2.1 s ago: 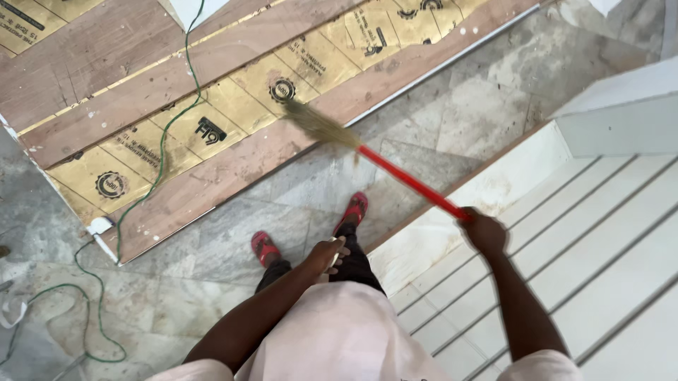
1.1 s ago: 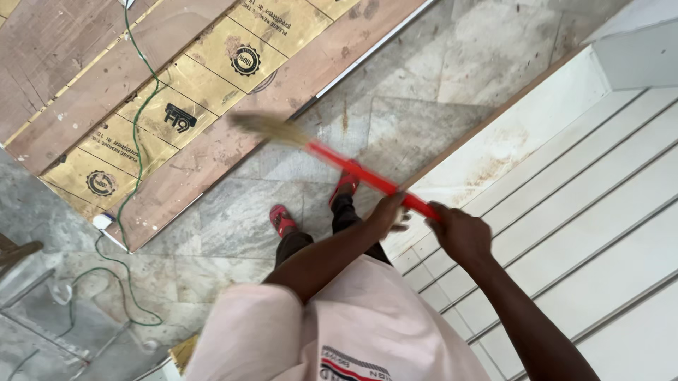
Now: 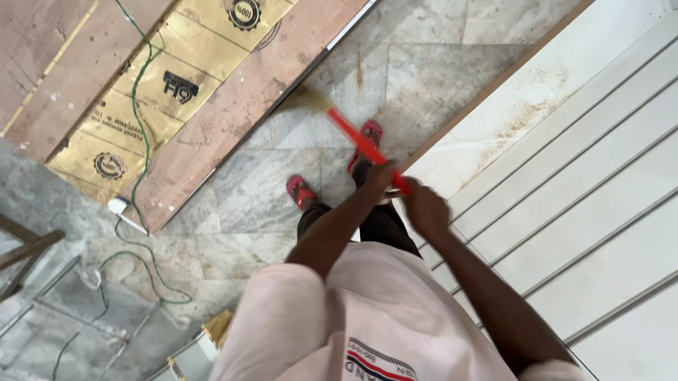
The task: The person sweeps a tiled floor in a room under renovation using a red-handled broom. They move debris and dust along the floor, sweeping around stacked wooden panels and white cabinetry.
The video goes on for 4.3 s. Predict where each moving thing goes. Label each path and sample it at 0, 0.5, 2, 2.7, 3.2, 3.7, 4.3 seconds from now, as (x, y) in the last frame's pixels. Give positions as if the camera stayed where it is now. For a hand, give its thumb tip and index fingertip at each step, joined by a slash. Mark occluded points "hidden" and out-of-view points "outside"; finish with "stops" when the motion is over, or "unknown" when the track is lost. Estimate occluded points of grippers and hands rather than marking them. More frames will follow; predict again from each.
red-handled grass broom: (344, 125) (435, 117) (394, 113) outside (414, 68) outside (470, 57)
small roll of tape: hidden hidden (451, 158) (461, 152) (469, 148) (496, 142) (535, 132)
left hand: (397, 160)/(397, 169) (524, 204)/(515, 206) (463, 127)/(447, 121) (582, 104)/(560, 109) (479, 114)/(480, 129) (629, 84)/(608, 103) (552, 92)/(546, 111)
right hand: (404, 192)/(405, 178) (532, 269)/(547, 240) (492, 135)/(482, 123) (565, 161)/(580, 122) (537, 141)/(512, 114) (611, 152)/(652, 107) (607, 126)/(605, 97)

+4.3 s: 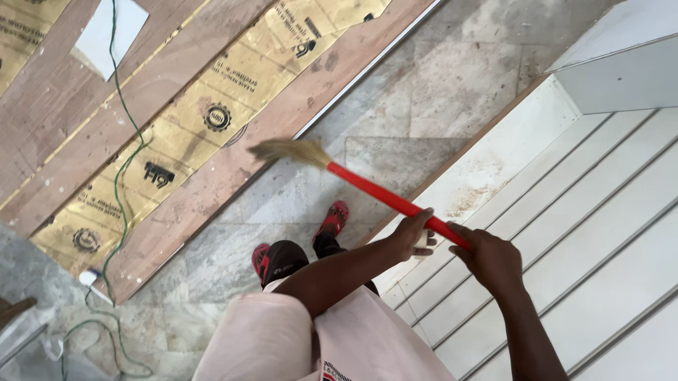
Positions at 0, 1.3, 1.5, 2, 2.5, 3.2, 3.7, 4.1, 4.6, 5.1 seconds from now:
red-handled grass broom: (360, 183) (440, 22) (475, 5) outside (415, 141) (229, 366) (348, 267) (251, 317) (274, 267) (336, 237)
small roll of tape: (422, 240) (506, 110) (511, 92) hidden hidden hidden hidden hidden hidden hidden
left hand: (430, 209)/(432, 223) (519, 77)/(517, 97) (523, 59)/(520, 78) (555, 9)/(545, 28) (381, 230)/(365, 229) outside/(144, 371) (283, 284)/(278, 278) (168, 354)/(158, 329) (240, 280)/(233, 267) (269, 275)/(259, 264)
right hand: (451, 249)/(452, 225) (564, 105)/(574, 92) (565, 58)/(573, 44) (537, 36)/(569, 16) (364, 243)/(368, 249) outside (251, 313)/(265, 305) outside/(145, 365) (215, 274)/(225, 268) (246, 300)/(256, 284)

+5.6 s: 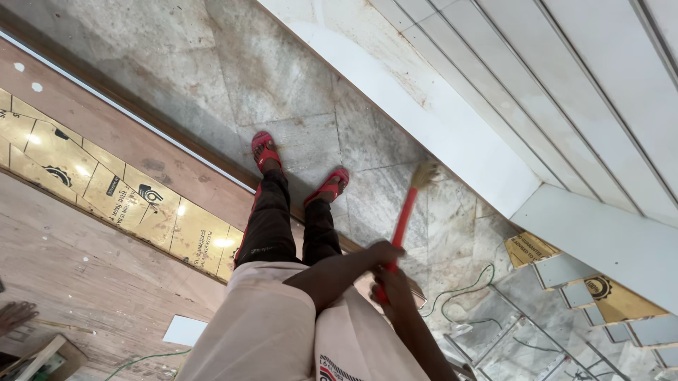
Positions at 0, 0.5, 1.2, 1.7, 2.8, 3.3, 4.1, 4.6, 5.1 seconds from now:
red-handled grass broom: (405, 216) (265, 105) (248, 148) (266, 87) (368, 155) (453, 184) (396, 149) (264, 57) (366, 110)
left hand: (409, 252)/(397, 261) (312, 157)/(307, 171) (278, 154)/(273, 162) (339, 196)/(334, 203) (413, 249)/(404, 256) (449, 224)/(438, 228) (427, 249)/(419, 255) (302, 123)/(302, 135) (406, 204)/(398, 217)
right hand: (378, 268)/(380, 269) (308, 201)/(308, 191) (235, 209)/(239, 208) (328, 247)/(333, 218) (419, 287)/(419, 265) (413, 223)/(410, 231) (417, 278)/(428, 251) (287, 159)/(293, 146) (391, 249)/(400, 227)

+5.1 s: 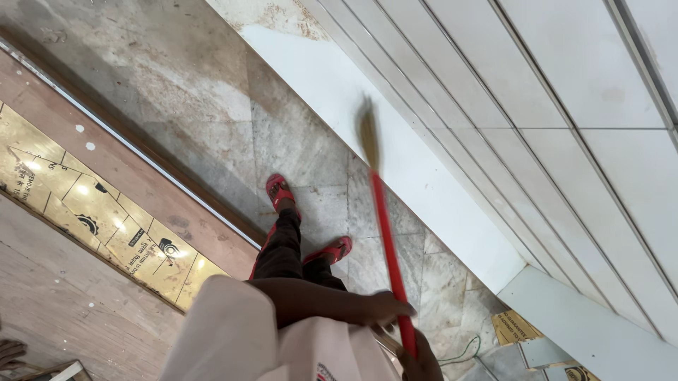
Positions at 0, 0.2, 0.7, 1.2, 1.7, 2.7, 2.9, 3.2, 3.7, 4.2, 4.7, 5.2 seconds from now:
red-handled grass broom: (383, 220) (409, 228) (292, 99) (250, 95) (278, 133) (329, 217) (259, 146) (108, 72) (349, 205) (165, 61) (98, 10) (93, 59)
left hand: (413, 310)/(404, 317) (415, 284)/(405, 293) (301, 145)/(301, 160) (344, 168)/(343, 171) (317, 162)/(320, 174) (345, 248)/(341, 256) (275, 191)/(273, 199) (204, 157)/(206, 169) (347, 272)/(340, 285) (187, 96)/(191, 111) (203, 116)/(210, 127) (133, 81)/(144, 96)
right hand: (399, 350)/(406, 328) (391, 305)/(393, 301) (280, 168)/(292, 166) (356, 207)/(357, 184) (302, 203)/(308, 201) (314, 257)/(309, 262) (232, 211)/(238, 215) (194, 188)/(202, 186) (324, 312)/(327, 304) (138, 112)/(144, 121) (167, 150)/(173, 141) (113, 114)/(119, 115)

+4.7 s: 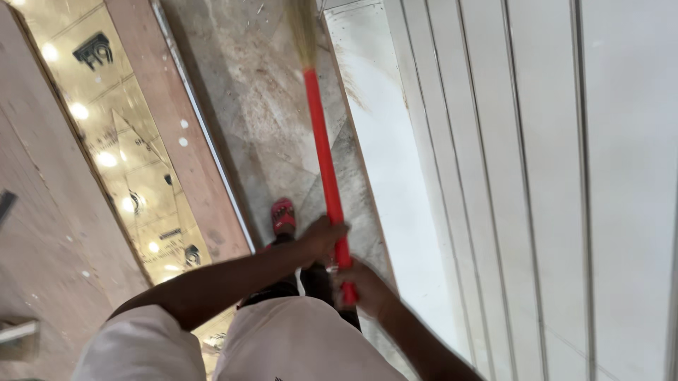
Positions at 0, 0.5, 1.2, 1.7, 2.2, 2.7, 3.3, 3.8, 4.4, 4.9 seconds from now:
red-handled grass broom: (320, 127) (280, 140) (375, 242) (301, 232) (260, 261) outside (231, 302) (237, 361) (187, 221) (172, 118)
left hand: (344, 228)/(338, 233) (291, 159)/(288, 169) (440, 203)/(455, 209) (345, 208)/(354, 206) (364, 227)/(363, 219) outside (296, 270)/(314, 267) (306, 300)/(321, 291) (243, 175)/(264, 171) (283, 97)/(302, 103)
right hand: (335, 274)/(333, 260) (279, 195)/(282, 198) (492, 227)/(476, 203) (368, 234)/(362, 223) (396, 274)/(374, 254) outside (322, 298)/(312, 282) (337, 342)/(314, 332) (268, 203)/(254, 189) (320, 131)/(300, 103)

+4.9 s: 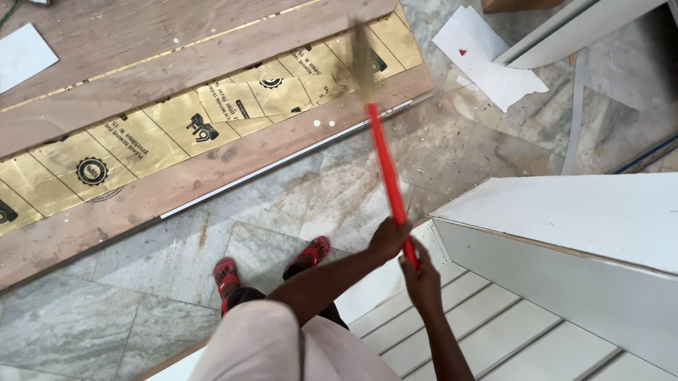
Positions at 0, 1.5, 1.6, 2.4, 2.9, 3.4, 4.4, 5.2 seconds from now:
red-handled grass broom: (381, 146) (242, 228) (274, 222) (244, 162) (268, 96) (415, 60) outside (107, 53)
left hand: (411, 223)/(405, 236) (320, 255)/(324, 263) (334, 253)/(339, 263) (326, 206)/(331, 211) (330, 141)/(335, 155) (431, 119)/(422, 137) (296, 21)/(309, 36) (247, 88)/(261, 98)
right hand: (402, 259)/(415, 239) (338, 284)/(336, 266) (350, 284)/(351, 267) (341, 246)/(340, 218) (333, 148)/(336, 130) (416, 131)/(430, 128) (312, 53)/(306, 15) (312, 134)/(305, 103)

